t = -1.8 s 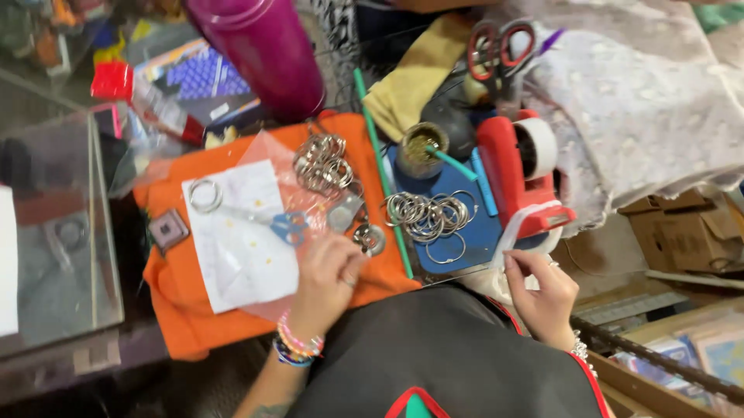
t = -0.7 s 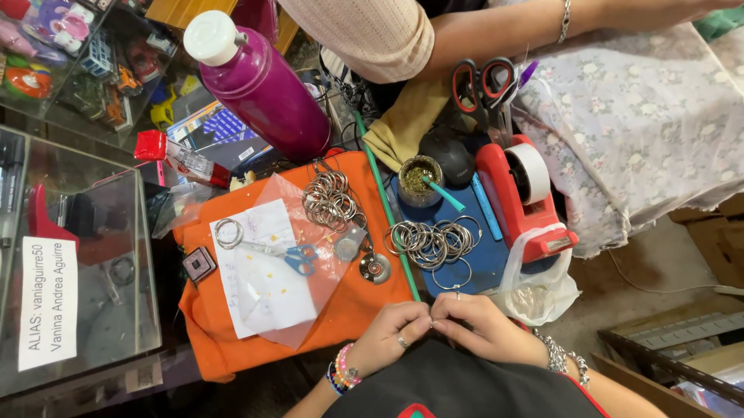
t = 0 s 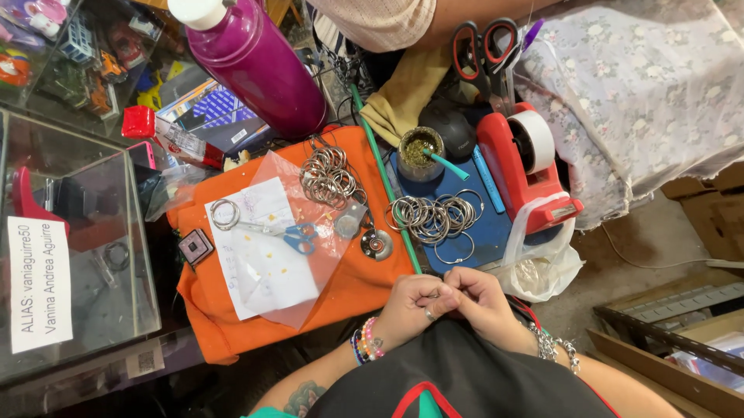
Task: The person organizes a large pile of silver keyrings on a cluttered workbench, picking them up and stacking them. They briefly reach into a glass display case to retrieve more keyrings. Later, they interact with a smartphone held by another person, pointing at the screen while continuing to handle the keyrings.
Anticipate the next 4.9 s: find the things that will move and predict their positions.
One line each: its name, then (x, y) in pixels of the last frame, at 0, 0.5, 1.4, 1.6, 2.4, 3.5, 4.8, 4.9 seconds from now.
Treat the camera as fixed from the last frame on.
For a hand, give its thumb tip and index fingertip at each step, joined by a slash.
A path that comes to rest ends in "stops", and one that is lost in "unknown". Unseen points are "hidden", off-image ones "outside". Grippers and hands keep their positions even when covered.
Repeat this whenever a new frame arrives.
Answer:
large silver keyring: hidden hidden (462, 282) (481, 297) (497, 292) (476, 319) (510, 314) (505, 316)
bunch of silver keyrings: (406, 212) (406, 212) (407, 213) (408, 213) (371, 199) (436, 269) (438, 255) (434, 256)
left hand: (456, 299)/(442, 311) (457, 299)/(424, 304) (375, 221)/(392, 209) (387, 204)/(397, 205) (345, 204)/(367, 181) (441, 253)/(463, 244) (443, 245)/(456, 244) (438, 247)/(454, 247)
right hand: (446, 288)/(458, 303) (447, 281)/(460, 297) (466, 287)/(471, 286) (485, 289)/(476, 295) (494, 283)/(500, 281) (447, 288)/(453, 279) (487, 271)/(493, 273) (489, 273)/(497, 272)

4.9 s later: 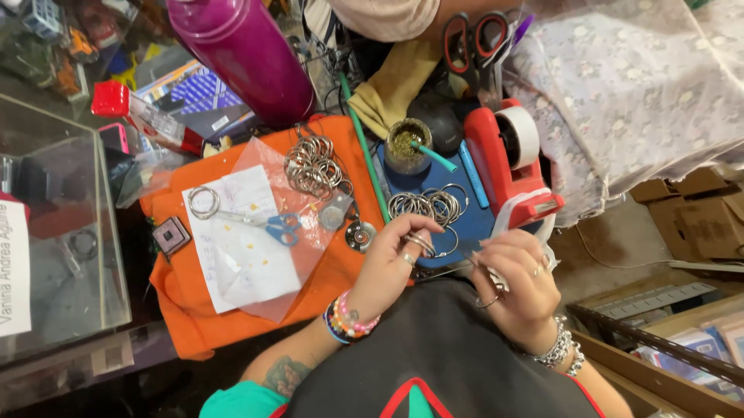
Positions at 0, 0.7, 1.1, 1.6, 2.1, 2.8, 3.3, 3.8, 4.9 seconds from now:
large silver keyring: (488, 301) (499, 305) (480, 302) (472, 311) (461, 308) (535, 285) (652, 86) (672, 12) hidden
bunch of silver keyrings: (420, 243) (451, 266) (430, 272) (422, 272) (424, 260) (385, 284) (371, 280) (367, 277) (362, 279)
left hand: (425, 233)/(440, 233) (443, 268)/(458, 264) (437, 280)/(446, 275) (441, 273)/(429, 283) (440, 271)/(441, 253) (407, 275)/(403, 289) (389, 273)/(387, 280) (387, 268)/(383, 274) (379, 266)/(376, 275)
right hand: (474, 259)/(481, 257) (473, 272)/(482, 260) (449, 276)/(448, 256) (436, 291)/(441, 287) (430, 287)/(434, 280) (538, 243)/(538, 234) (689, 69)/outside outside unknown

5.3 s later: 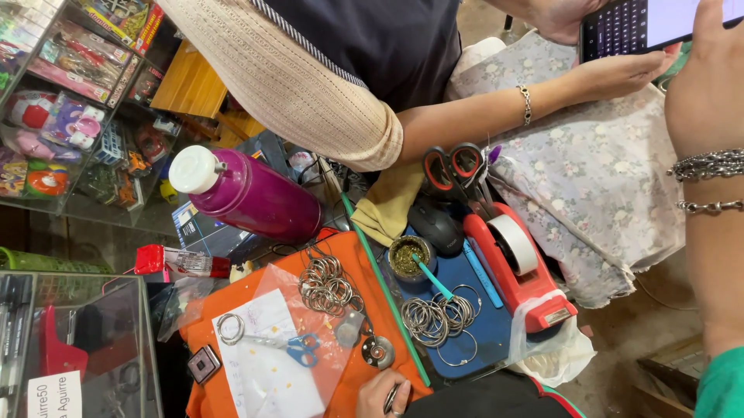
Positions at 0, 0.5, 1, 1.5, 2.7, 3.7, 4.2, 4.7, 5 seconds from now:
large silver keyring: hidden (642, 132) (627, 180) (598, 308) (508, 405) (498, 387) (510, 397) outside outside
bunch of silver keyrings: (391, 398) (392, 399) (389, 398) (393, 400) hidden (438, 338) (432, 349) (447, 361) (448, 362)
left hand: (406, 380)/(405, 390) (408, 382)/(405, 392) (405, 382)/(405, 389) (384, 390)/(404, 396) (418, 304)/(420, 301) (443, 323)/(442, 316) (448, 341)/(454, 327) (468, 353)/(471, 342) (463, 353)/(468, 354)

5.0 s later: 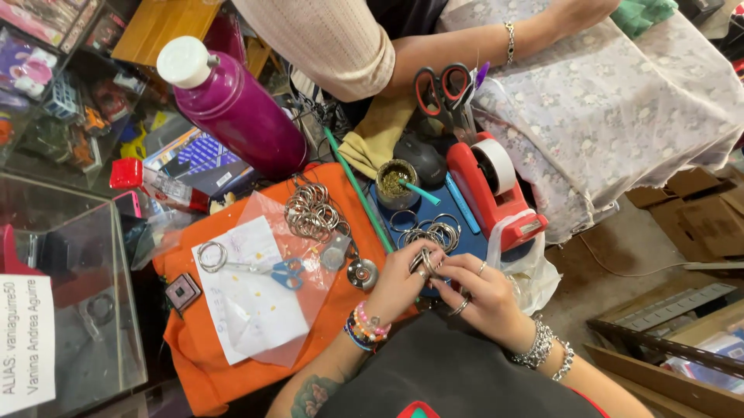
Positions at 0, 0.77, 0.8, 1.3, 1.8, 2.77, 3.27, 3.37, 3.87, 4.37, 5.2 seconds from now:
large silver keyring: (459, 308) (673, 33) (679, 20) outside outside hidden hidden (694, 252) (652, 211) outside outside
left hand: (440, 253)/(444, 257) (434, 254)/(437, 257) (436, 254)/(437, 259) (434, 256)/(437, 259) (432, 258)/(437, 261) (434, 259)/(437, 259) (428, 245)/(432, 246) (427, 244)/(432, 245) (430, 246)/(435, 247) (432, 246)/(437, 251) (435, 248)/(440, 253)
right hand: (435, 282)/(436, 271) outside outside outside outside unknown

